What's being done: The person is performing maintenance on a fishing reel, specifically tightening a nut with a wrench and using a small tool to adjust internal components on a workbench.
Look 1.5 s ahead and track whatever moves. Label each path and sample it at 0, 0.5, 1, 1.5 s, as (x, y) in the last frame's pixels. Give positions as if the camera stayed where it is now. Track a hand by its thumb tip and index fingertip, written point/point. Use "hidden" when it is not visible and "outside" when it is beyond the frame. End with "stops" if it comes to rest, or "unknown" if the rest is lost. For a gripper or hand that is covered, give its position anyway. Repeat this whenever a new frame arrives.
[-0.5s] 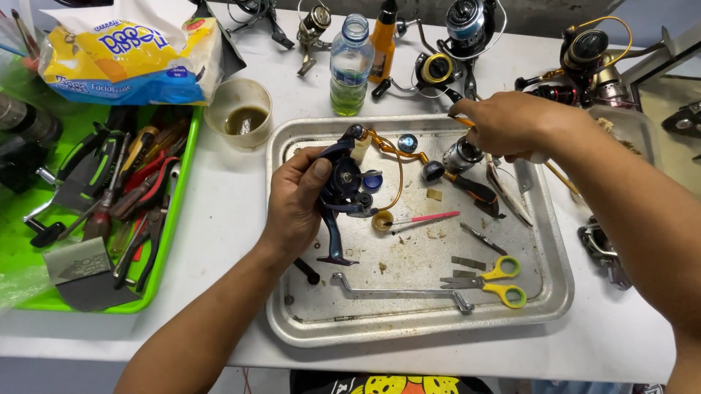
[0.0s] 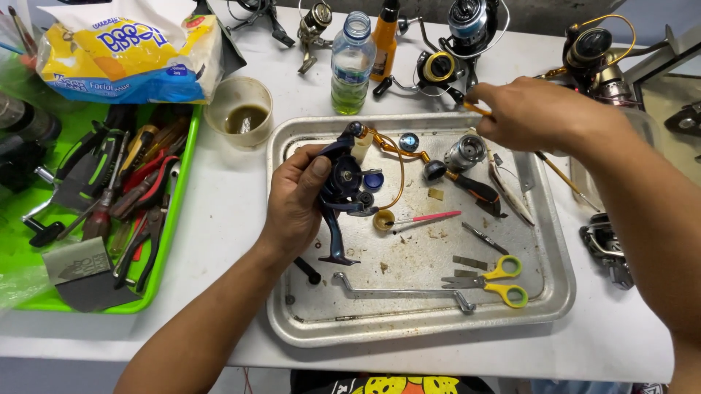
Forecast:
dark blue fishing reel: (345, 181) (335, 173) (319, 167) (315, 149)
small orange screwdriver: (478, 109) (566, 143) (522, 202) (445, 252)
left hand: (324, 162)/(337, 152) (313, 154)/(328, 148) (301, 146)/(321, 139) (288, 144)/(309, 135)
right hand: (483, 121)/(473, 105) (557, 154)/(553, 146) (510, 221)/(510, 211) (439, 273)/(450, 264)

